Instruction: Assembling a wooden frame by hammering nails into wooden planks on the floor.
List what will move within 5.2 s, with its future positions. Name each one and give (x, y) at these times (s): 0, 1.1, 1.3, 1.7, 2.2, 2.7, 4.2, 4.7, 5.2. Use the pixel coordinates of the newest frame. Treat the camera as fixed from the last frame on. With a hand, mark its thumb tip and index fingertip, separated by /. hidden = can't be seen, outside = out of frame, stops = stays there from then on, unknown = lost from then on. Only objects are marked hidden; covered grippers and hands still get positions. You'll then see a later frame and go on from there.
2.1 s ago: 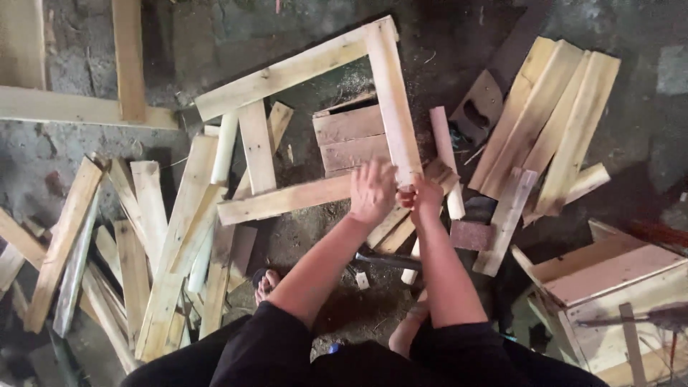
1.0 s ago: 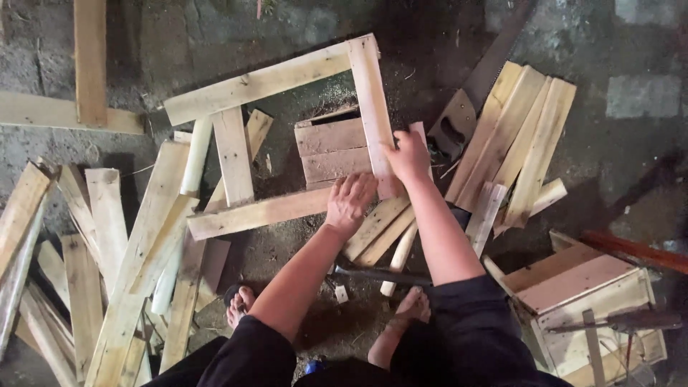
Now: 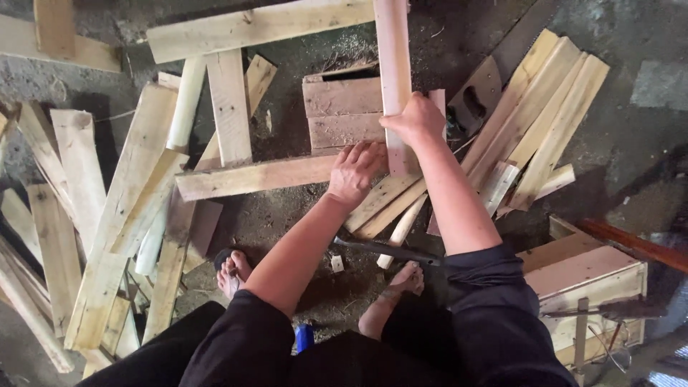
wooden plank frame: (301, 97) (303, 99) (298, 99) (300, 95) (296, 96) (297, 96) (307, 82) (311, 87) (319, 93)
left hand: (377, 164)/(382, 157) (375, 164)/(380, 159) (379, 167)/(385, 149) (375, 157)/(383, 143) (377, 162)/(385, 157) (377, 161)/(384, 148) (363, 160)/(371, 157) (367, 176)/(372, 169) (241, 171)/(228, 186)
right hand: (386, 124)/(409, 112) (384, 120)/(408, 108) (380, 122)/(404, 109) (378, 120)/(404, 108) (378, 121)/(404, 109) (362, 37)/outside (388, 87)/(415, 54) stops

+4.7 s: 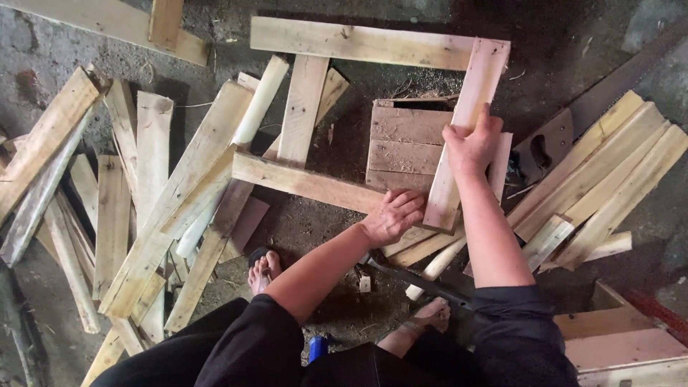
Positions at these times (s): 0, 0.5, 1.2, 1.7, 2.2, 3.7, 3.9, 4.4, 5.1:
wooden plank frame: (371, 120) (377, 125) (383, 106) (380, 104) (368, 101) (371, 105) (369, 105) (366, 105) (375, 107)
left hand: (417, 223)/(422, 214) (286, 191)/(270, 203) (288, 154)/(288, 156) (286, 151)/(283, 160) (403, 229)/(413, 202) (415, 221)/(424, 199) (426, 232)/(425, 203) (423, 228)/(422, 200) (421, 213)/(425, 200)
right hand: (445, 130)/(480, 103) (448, 133)/(484, 105) (452, 130)/(495, 113) (451, 132)/(493, 114) (450, 129)/(490, 110) (450, 128)/(490, 112) (458, 128)/(488, 115) (456, 187)/(471, 179) (442, 203)/(454, 194)

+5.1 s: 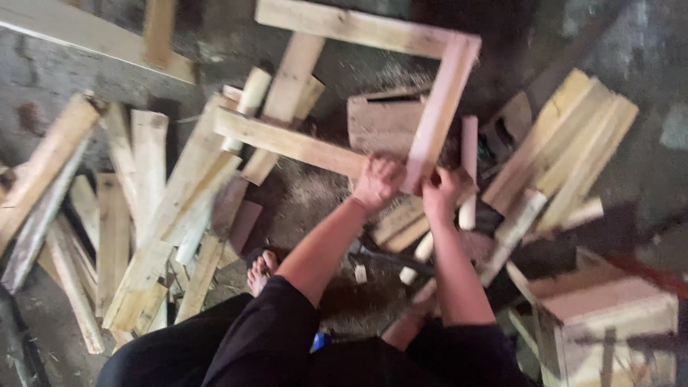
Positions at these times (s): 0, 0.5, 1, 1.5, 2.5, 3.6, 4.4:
claw hammer with black handle: (396, 259) (396, 259) (396, 259) (396, 259) (396, 259) (399, 259) (439, 228)
right hand: (424, 178)/(435, 169) (415, 173)/(434, 154) (421, 181)/(427, 171) (420, 180)/(429, 167) (421, 174)/(442, 149) (385, 263)/(393, 246) (423, 225)/(430, 229)

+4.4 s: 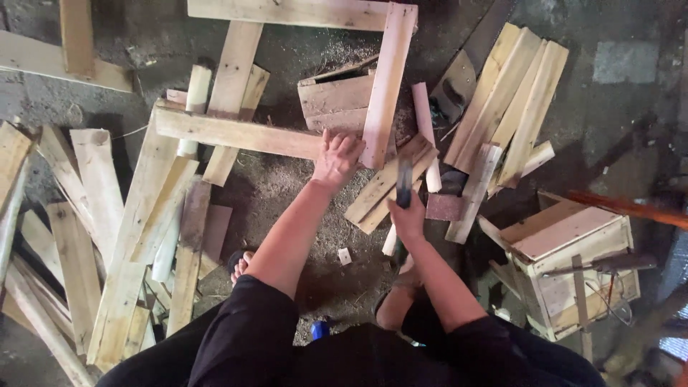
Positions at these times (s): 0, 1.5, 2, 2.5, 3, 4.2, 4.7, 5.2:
claw hammer with black handle: (404, 199) (394, 190) (386, 183) (385, 172) (383, 164) (389, 176) (420, 191) (427, 201)
left hand: (361, 170)/(364, 145) (362, 163)/(365, 145) (363, 159)/(366, 144) (364, 159)/(367, 144) (361, 156)/(366, 143) (362, 155)/(363, 137) (353, 156)/(353, 153) (356, 152)/(358, 155)
right hand: (390, 200)/(398, 203) (387, 189)/(393, 194) (376, 190)/(386, 193) (378, 184)/(392, 191) (378, 177)/(393, 184) (379, 180)/(390, 188) (405, 176)/(408, 183) (408, 184)/(411, 194)

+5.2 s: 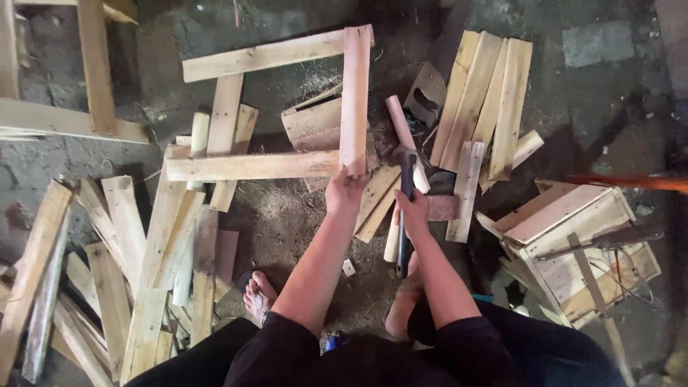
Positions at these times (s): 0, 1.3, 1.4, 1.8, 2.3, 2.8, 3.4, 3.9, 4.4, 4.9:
wooden plank frame: (279, 110) (336, 148) (345, 136) (354, 130) (342, 198) (295, 153) (356, 199) (349, 183) (303, 168) (296, 151)
claw hammer with black handle: (406, 199) (374, 199) stops
left hand: (342, 167)/(346, 170) (245, 199)/(249, 194) (254, 197)/(255, 193) (248, 213)/(251, 210) (203, 228)/(104, 184) (166, 240)/(158, 232) (215, 262)/(198, 235) (223, 250)/(211, 243) (217, 212)/(219, 196) (207, 211)/(205, 197)
right hand: (396, 192)/(401, 200) (420, 176)/(426, 160) (425, 181)/(431, 158) (460, 187)/(466, 161) (516, 223)/(511, 152) (522, 231)/(562, 177) (484, 218)/(489, 225) (468, 205)/(472, 204) (397, 197)/(405, 182) (385, 168)/(401, 158)

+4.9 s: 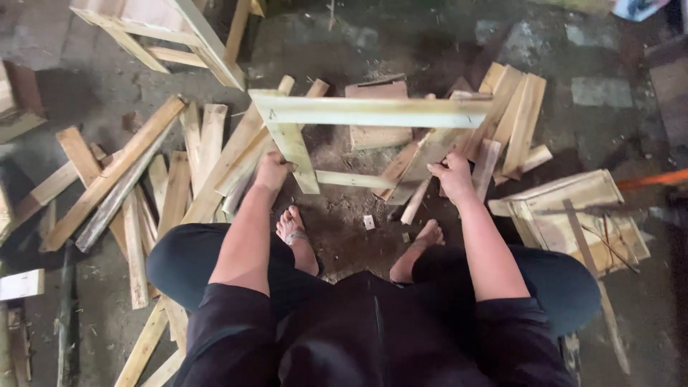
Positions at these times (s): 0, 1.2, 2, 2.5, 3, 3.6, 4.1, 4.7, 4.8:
wooden plank frame: (368, 140) (348, 155) (343, 153) (332, 145) (316, 152) (310, 151) (309, 156) (309, 70) (298, 36)
left hand: (293, 173)/(295, 163) (285, 180)/(283, 174) (275, 177)/(272, 170) (262, 174)/(262, 164) (250, 176)/(249, 166) (251, 173)/(248, 163) (254, 173)/(248, 160) (238, 155)/(242, 131) (231, 148)/(236, 111)
right hand: (430, 164)/(443, 162) (414, 158)/(418, 143) (418, 139)/(420, 127) (413, 135)/(414, 121) (387, 135)/(398, 145) (398, 141)/(400, 129) (363, 156)/(363, 145) (340, 21)/(343, 21) outside

